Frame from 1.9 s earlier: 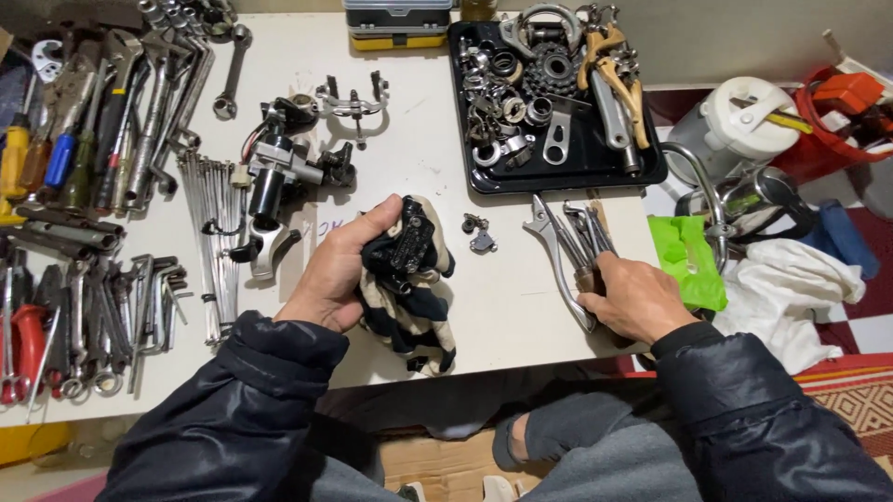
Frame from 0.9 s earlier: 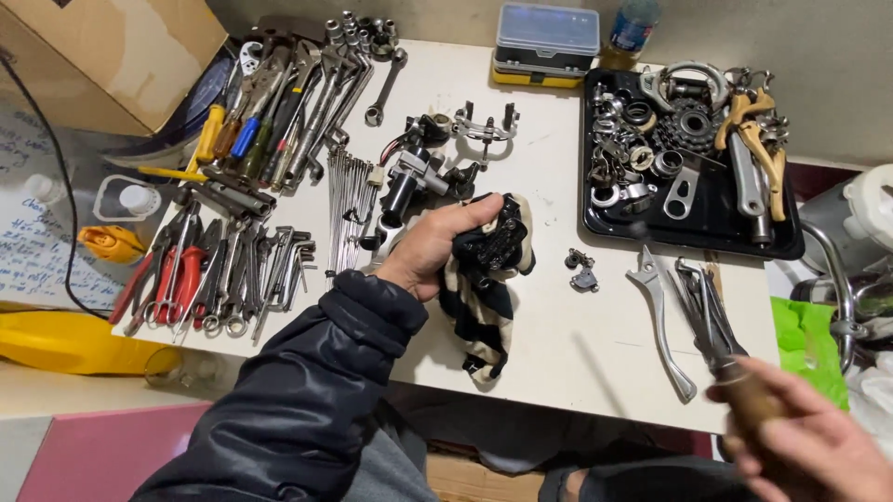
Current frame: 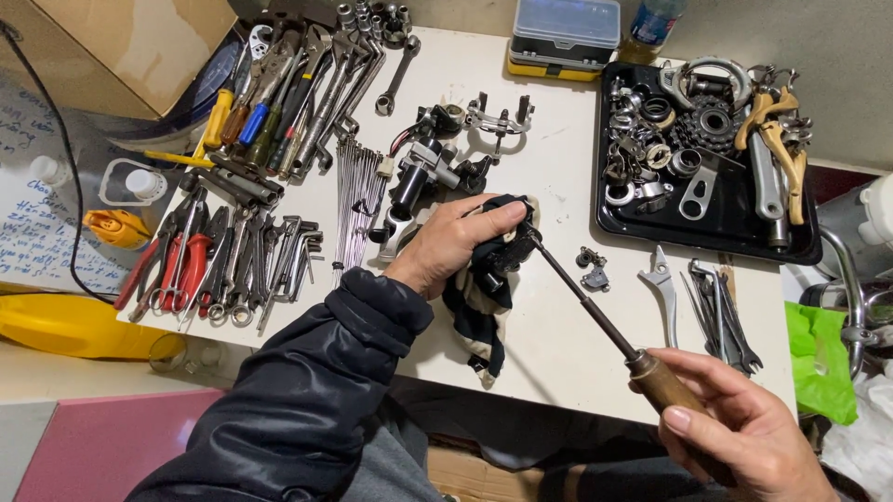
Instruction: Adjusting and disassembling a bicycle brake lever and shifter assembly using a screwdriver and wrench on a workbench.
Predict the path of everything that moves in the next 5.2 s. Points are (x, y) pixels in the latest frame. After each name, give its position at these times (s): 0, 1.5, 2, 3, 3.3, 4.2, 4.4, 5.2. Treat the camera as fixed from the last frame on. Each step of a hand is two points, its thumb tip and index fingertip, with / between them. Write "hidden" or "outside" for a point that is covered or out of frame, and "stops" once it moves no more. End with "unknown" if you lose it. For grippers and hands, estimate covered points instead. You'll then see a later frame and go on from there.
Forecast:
wooden-handled screwdriver: (635, 358) (636, 352) (636, 346) (642, 325) (635, 346) (625, 352) (622, 355) (615, 367)
black and beige striped cloth: (483, 301) (486, 291) (489, 291) (489, 288) (488, 291) (499, 289) stops
left hand: (522, 209)/(529, 220) (525, 232)/(520, 208) (526, 227)/(523, 204) (519, 215)/(513, 200) (524, 218)/(518, 202) (509, 194)/(509, 190) (512, 199)/(519, 199) (524, 217)/(525, 200)
right hand: (671, 415)/(648, 354) (668, 377)/(692, 335) (650, 392)/(677, 352) (690, 376)/(704, 351) (688, 372)/(650, 347) (670, 398)/(659, 357) (669, 398)/(654, 360) (642, 406)/(632, 358)

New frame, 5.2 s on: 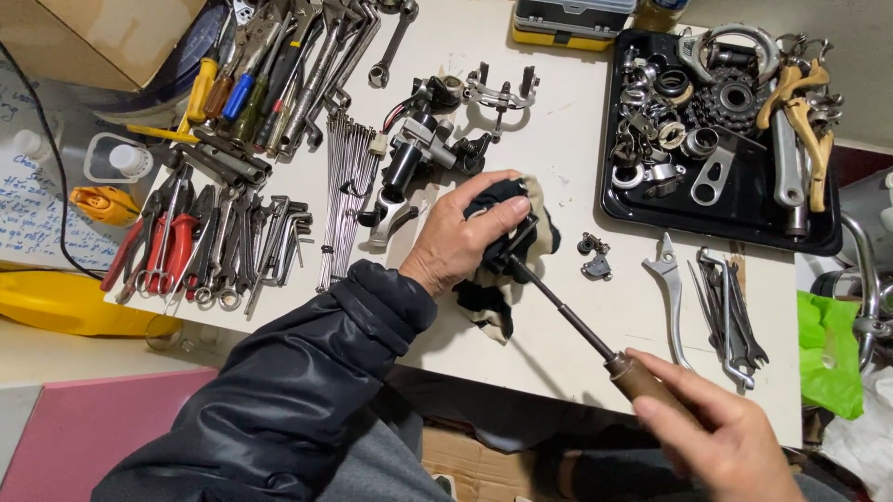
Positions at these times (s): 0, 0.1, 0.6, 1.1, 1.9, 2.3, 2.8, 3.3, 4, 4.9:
wooden-handled screwdriver: (614, 363) (615, 359) (624, 355) (609, 351) (611, 349) (625, 345) (629, 332) stops
left hand: (521, 205)/(524, 184) (521, 207)/(524, 191) (521, 202)/(522, 186) (513, 197)/(512, 185) (512, 193)/(515, 185) (513, 192)/(516, 187) (513, 195)/(511, 185) (509, 193)/(511, 191) stops
right hand: (641, 405)/(632, 354) (629, 397)/(643, 354) (690, 382)/(641, 358) (633, 405)/(641, 351) (643, 402)/(651, 349) (696, 401)/(676, 349) (698, 367)/(696, 350) (689, 376)/(710, 338) (710, 350)/(694, 340) (703, 352)/(688, 340)

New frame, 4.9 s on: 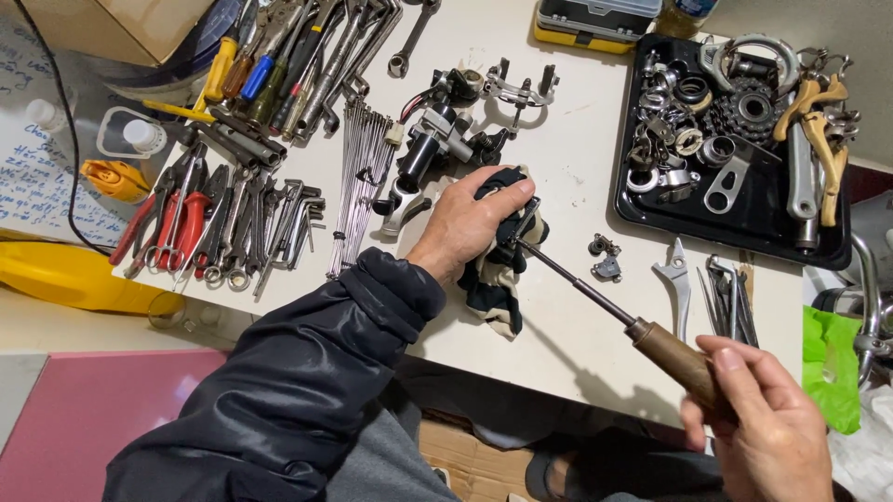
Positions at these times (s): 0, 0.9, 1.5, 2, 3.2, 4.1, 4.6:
right hand: (715, 357)/(699, 344) (732, 352)/(704, 343) (707, 370)/(694, 350) (704, 379)/(714, 342) (720, 371)/(715, 346) (707, 384)/(716, 346) (716, 375)/(713, 344)

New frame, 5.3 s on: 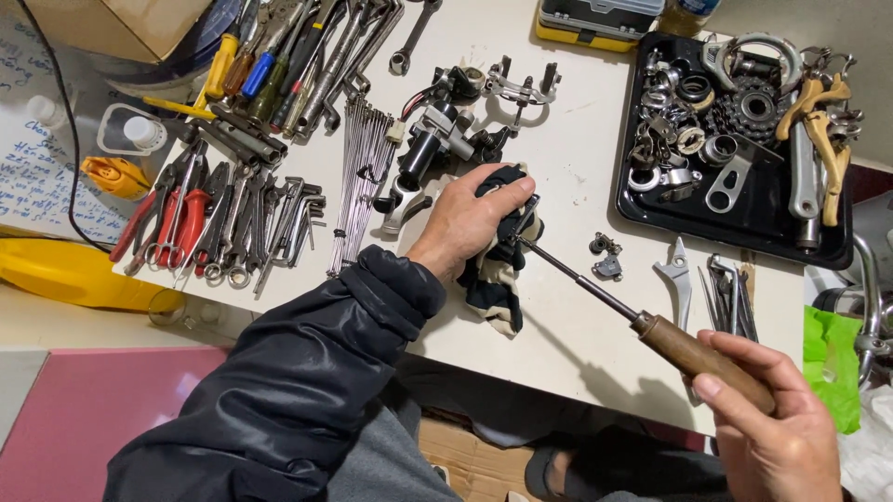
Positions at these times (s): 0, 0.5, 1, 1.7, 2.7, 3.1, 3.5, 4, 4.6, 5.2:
wooden-handled screwdriver: (643, 322) (641, 324) (638, 329) (641, 321) (637, 328) (635, 331) (629, 336) (630, 342) (626, 347) (637, 339)
right hand: (707, 382)/(717, 343) (708, 379)/(713, 342) (722, 362)/(701, 347) (708, 379)/(714, 344) (719, 366)/(706, 343) (723, 356)/(689, 346) (684, 384)/(672, 351) (676, 385)/(664, 354) (666, 379)/(646, 348) (656, 392)/(661, 337)

